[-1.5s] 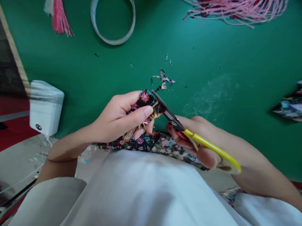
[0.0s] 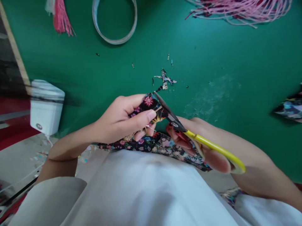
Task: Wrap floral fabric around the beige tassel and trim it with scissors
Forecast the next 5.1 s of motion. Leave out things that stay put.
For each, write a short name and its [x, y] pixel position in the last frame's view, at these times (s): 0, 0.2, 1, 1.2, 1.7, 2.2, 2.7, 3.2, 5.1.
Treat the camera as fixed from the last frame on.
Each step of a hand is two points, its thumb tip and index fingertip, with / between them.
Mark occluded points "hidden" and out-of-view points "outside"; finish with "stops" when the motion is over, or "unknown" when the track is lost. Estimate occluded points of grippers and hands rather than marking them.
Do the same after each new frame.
left hand: [158, 112]/[151, 126] [159, 114]/[151, 126] [160, 116]/[150, 128] [159, 114]/[151, 127] [158, 113]/[152, 127] [158, 113]/[151, 127] [157, 116]/[151, 128] [157, 117]/[152, 127] [157, 109]/[152, 119]

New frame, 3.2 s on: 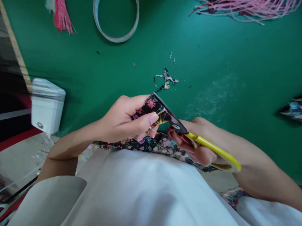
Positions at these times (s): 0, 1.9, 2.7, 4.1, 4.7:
left hand: [159, 117]/[154, 128] [159, 109]/[154, 119] [158, 110]/[154, 120] [169, 129]/[155, 135] [173, 129]/[156, 136]
right hand: [192, 167]/[184, 145] [199, 146]/[188, 138] [198, 157]/[183, 139] [195, 160]/[179, 139] [194, 159]/[177, 139]

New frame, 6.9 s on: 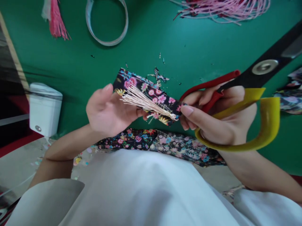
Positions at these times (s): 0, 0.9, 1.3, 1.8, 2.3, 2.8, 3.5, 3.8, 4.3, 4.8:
scissors with yellow and red handles: [248, 82] [229, 89] [213, 101] [211, 101] [196, 101] [184, 127] [181, 126] stops
black floral fabric piece with beige tassel: [145, 98] [143, 98] [141, 98] [143, 98] [130, 80] [112, 69] [121, 73] [123, 76] stops
left hand: [115, 77]/[143, 92] [153, 103]/[155, 122] [163, 111]/[153, 123] [168, 120]/[158, 124] [152, 96]/[146, 108] [147, 93]/[138, 100] [146, 102]/[142, 109] [148, 100]/[144, 104] [150, 99]/[145, 105] [149, 100]/[145, 107]
right hand: [175, 107]/[202, 109] [168, 114]/[194, 111] [162, 120]/[184, 118] [166, 116]/[184, 117] [187, 122]/[185, 115] [169, 158]/[180, 129] [172, 163]/[175, 133] [188, 156]/[175, 132] [185, 151]/[176, 132] [187, 148]/[178, 132]

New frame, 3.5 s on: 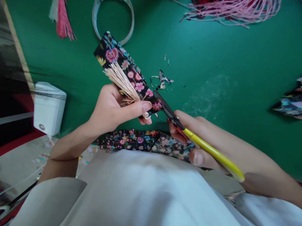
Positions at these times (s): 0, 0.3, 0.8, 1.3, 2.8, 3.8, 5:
black floral fabric piece with beige tassel: [126, 75] [128, 79] [130, 82] [128, 80] [129, 80] [127, 79] [126, 76]
right hand: [174, 166]/[177, 136] [191, 161]/[178, 135] [188, 156]/[179, 135] [191, 153]/[180, 135] [179, 158]/[179, 137] [189, 154]/[179, 135] [187, 153]/[182, 135]

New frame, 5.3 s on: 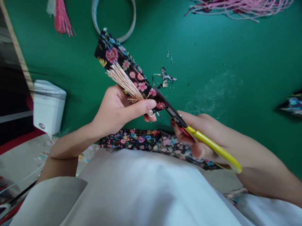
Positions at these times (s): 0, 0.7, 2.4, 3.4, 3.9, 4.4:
left hand: [155, 102]/[150, 107] [156, 101]/[150, 108] [154, 98]/[148, 105] [155, 98]/[147, 106] [156, 98]/[148, 106] [153, 96]/[145, 101]

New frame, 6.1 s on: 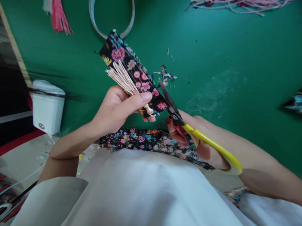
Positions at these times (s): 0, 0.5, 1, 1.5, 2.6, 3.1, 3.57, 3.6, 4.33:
black floral fabric piece with beige tassel: [131, 75] [135, 77] [136, 78] [137, 79] [134, 77] [140, 83] stops
left hand: [155, 93]/[147, 108] [155, 101]/[150, 110] [160, 99]/[149, 111] [158, 100]/[149, 111] [149, 92]/[142, 107] [156, 99]/[143, 114] [157, 99]/[148, 113] [157, 99]/[147, 113] [156, 97]/[141, 112]
right hand: [212, 161]/[179, 136] [198, 157]/[178, 134] [189, 153]/[178, 134] [190, 155]/[177, 135] [213, 167]/[179, 136] [203, 158]/[175, 134] [195, 152]/[177, 137] [195, 153]/[177, 137] [189, 150]/[177, 137]

